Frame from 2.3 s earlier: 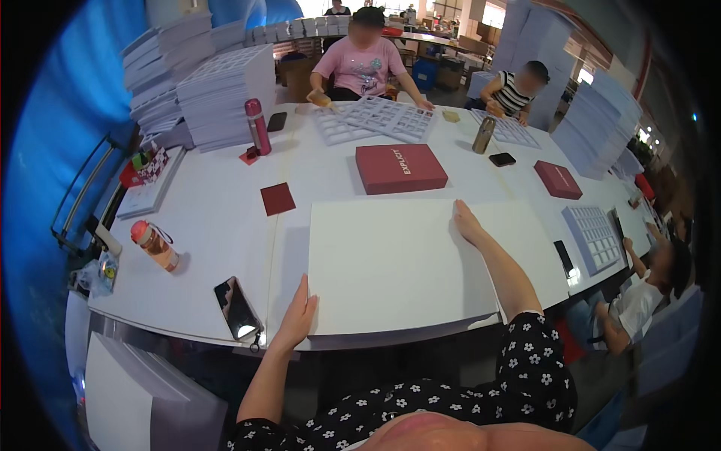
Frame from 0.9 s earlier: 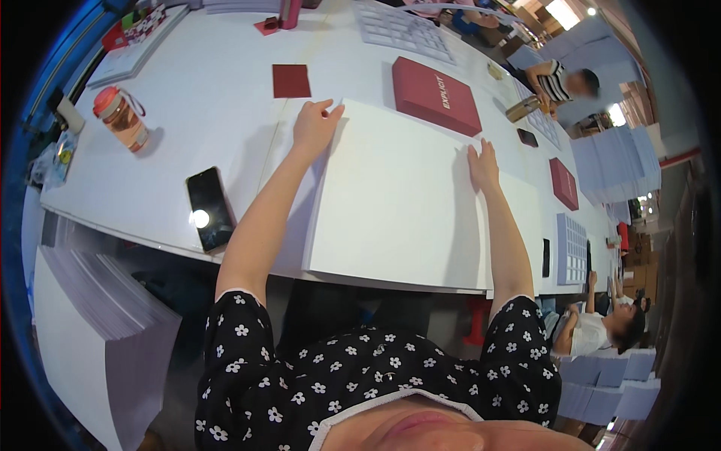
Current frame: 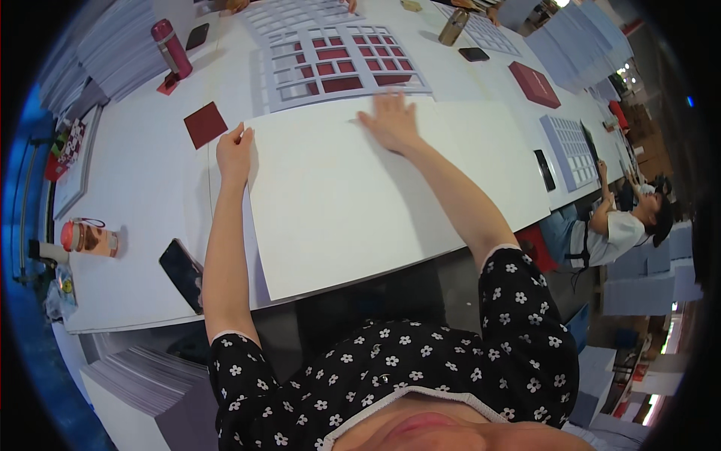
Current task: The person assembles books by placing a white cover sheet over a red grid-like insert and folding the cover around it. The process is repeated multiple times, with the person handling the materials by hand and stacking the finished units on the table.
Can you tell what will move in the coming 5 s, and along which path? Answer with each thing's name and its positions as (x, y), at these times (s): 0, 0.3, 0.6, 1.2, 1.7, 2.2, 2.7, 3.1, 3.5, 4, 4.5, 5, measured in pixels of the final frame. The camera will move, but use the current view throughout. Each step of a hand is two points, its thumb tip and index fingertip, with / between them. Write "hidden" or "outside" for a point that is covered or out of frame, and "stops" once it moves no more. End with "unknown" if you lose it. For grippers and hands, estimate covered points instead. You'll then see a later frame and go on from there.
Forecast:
white cover sheet: (344, 194) (340, 190) (345, 193) (354, 178) (341, 191) (346, 191) (333, 192) (331, 185) (346, 191) (347, 178) stops
left hand: (249, 129)/(242, 123) (255, 149)/(250, 137) (261, 182)/(253, 165) (240, 150)/(240, 135) (242, 130)/(238, 123) (230, 134)/(230, 128) (229, 134)/(231, 124) (229, 135)/(227, 119) (243, 216)/(238, 188) (344, 301)/(334, 263) (241, 250)/(227, 231) (226, 167)/(222, 159)
right hand: (358, 115)/(378, 92) (269, 148)/(269, 119) (273, 145)/(268, 119) (264, 155)/(263, 127) (269, 155)/(268, 128) (258, 161)/(260, 130) (380, 115)/(402, 94) (385, 118)/(404, 95) (437, 210)/(445, 174) (356, 313)/(358, 261) (464, 232)/(477, 211) (433, 241)/(445, 222)

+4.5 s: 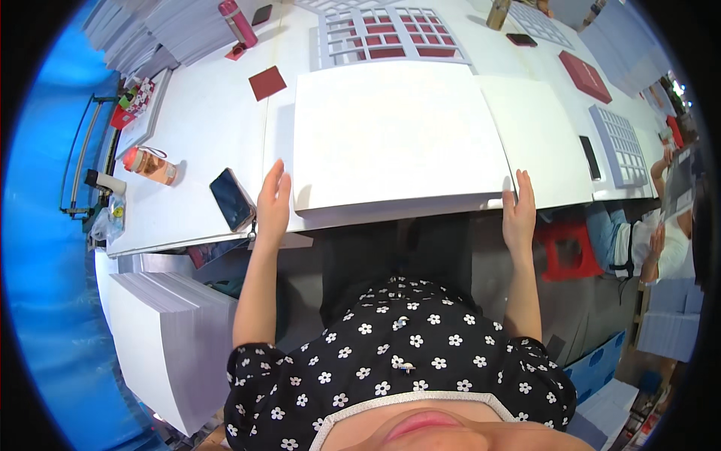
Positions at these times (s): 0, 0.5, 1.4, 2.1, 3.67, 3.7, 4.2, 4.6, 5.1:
left hand: (289, 175)/(279, 161) (288, 111)/(285, 106) (298, 429)/(274, 447) (299, 422)/(274, 444) (345, 428)/outside (343, 429)/outside (289, 424)/outside (309, 424)/outside (336, 421)/(311, 449)
right hand: (504, 190)/(518, 172) (472, 194)/(484, 177) (512, 162)/(524, 154) (515, 163)/(526, 157) (518, 165)/(527, 158) (518, 165)/(527, 158) (518, 163)/(527, 158) (516, 163)/(526, 157) (499, 171)/(517, 165)

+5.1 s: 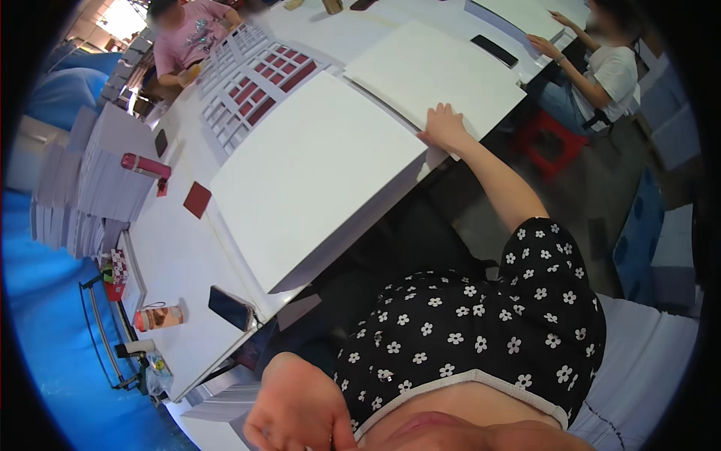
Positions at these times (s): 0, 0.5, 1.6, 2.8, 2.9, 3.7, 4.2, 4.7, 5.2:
pale grid insert: (256, 92) (256, 92) (261, 90) (277, 192) (280, 186) (300, 180) (303, 176) stops
left hand: (355, 449)/outside (257, 297)/(235, 271) (280, 302)/(276, 296) (266, 268)/(264, 265) (266, 267)/(264, 265) (276, 291)/(259, 283) (270, 297)/(260, 289) (233, 313)/(226, 304) (228, 309)/(227, 296)
right hand: (421, 134)/(434, 115) (435, 129)/(440, 123) (322, 97)/(287, 83) (373, 203)/(325, 176) (371, 199)/(324, 174) (414, 173)/(416, 139) (413, 178)/(415, 146) (495, 140)/(494, 153) (498, 118)/(493, 120)

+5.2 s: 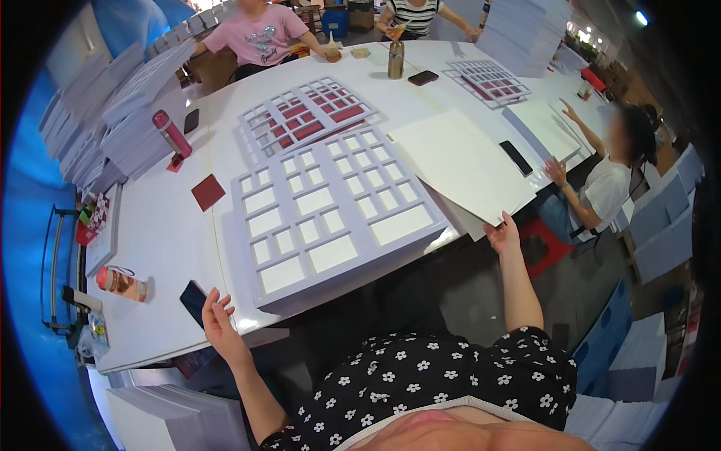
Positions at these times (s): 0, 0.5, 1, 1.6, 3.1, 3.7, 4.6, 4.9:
white cover sheet: (462, 163) (431, 124) (321, 185) (321, 194) (329, 205) (326, 212) (314, 216) (311, 216)
left hand: (215, 304)/(216, 292) (225, 286)/(234, 274) (202, 273)/(222, 264) (242, 269)/(230, 253) (248, 269)/(240, 254) (253, 271)/(248, 259) (248, 275)/(240, 258) (252, 277)/(243, 257)
right hand: (501, 212)/(495, 213) (479, 174)/(473, 169) (425, 192)/(414, 175) (431, 208)/(427, 188) (411, 259)/(405, 226) (402, 269)/(396, 235) (374, 283)/(356, 255) (374, 280)/(358, 254)

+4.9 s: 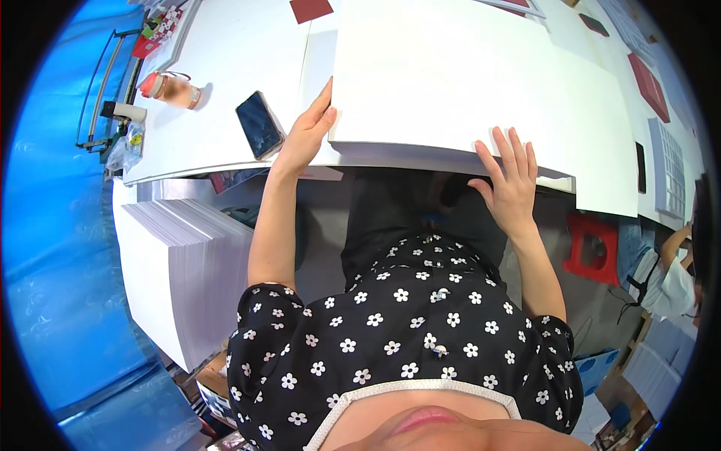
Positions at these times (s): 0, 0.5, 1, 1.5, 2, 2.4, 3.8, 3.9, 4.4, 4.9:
white cover sheet: (445, 70) (451, 74) (473, 78) (463, 74) (449, 82) (452, 78) (463, 84) (470, 86) (456, 83) (456, 83)
left hand: (337, 106)/(335, 81) (336, 114)/(335, 84) (323, 112)/(321, 85) (320, 114)/(316, 86) (328, 118)/(324, 86) (346, 122)/(346, 89) (336, 121)/(331, 96) (333, 121)/(326, 97) (304, 106)/(301, 95) (322, 123)/(322, 110)
right hand: (476, 180)/(479, 143) (476, 184)/(481, 145) (498, 181)/(534, 147) (533, 111)/(544, 104) (519, 37)/(528, 30) (500, 23)/(522, 20) (484, 189)/(519, 148) (523, 185)/(561, 162) (573, 68)/(590, 50) (506, 23)/outside

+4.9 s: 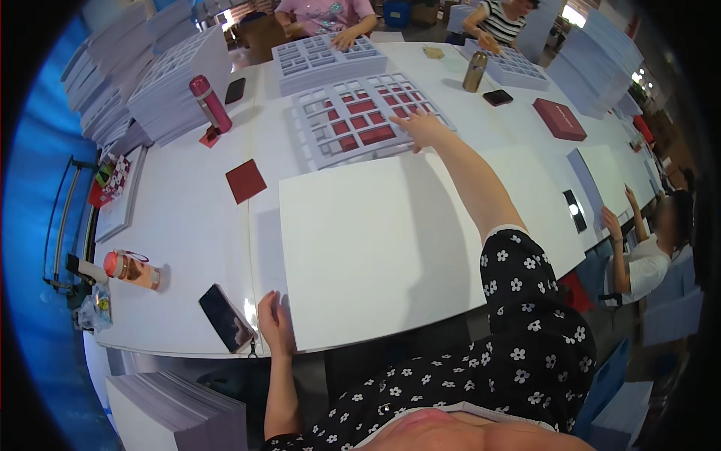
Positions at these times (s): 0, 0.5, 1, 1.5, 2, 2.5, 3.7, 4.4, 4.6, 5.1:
pale grid insert: (370, 115) (371, 116) (380, 133) (391, 236) (396, 242) (395, 239) (395, 236) (395, 236) hidden hidden
white cover sheet: (530, 203) (530, 203) (530, 203) (530, 203) (530, 203) (530, 203) (523, 215) (402, 172) (388, 219) (380, 225)
left hand: (278, 307)/(275, 294) (281, 309)/(279, 298) (281, 299)/(282, 292) (281, 294)/(278, 287) (303, 334)/(279, 312) (294, 337)/(284, 322) (231, 333)/(227, 312) (220, 317)/(262, 296) (250, 313)/(257, 292) (279, 302)/(271, 276)
right hand: (418, 153)/(391, 118) (411, 149)/(387, 123) (452, 205)/(428, 152) (447, 309)/(428, 263) (507, 290)/(527, 257) (493, 297)/(509, 272) (536, 285)/(530, 285) (522, 265)/(513, 254) (508, 269)/(500, 250) (506, 261)/(503, 238)

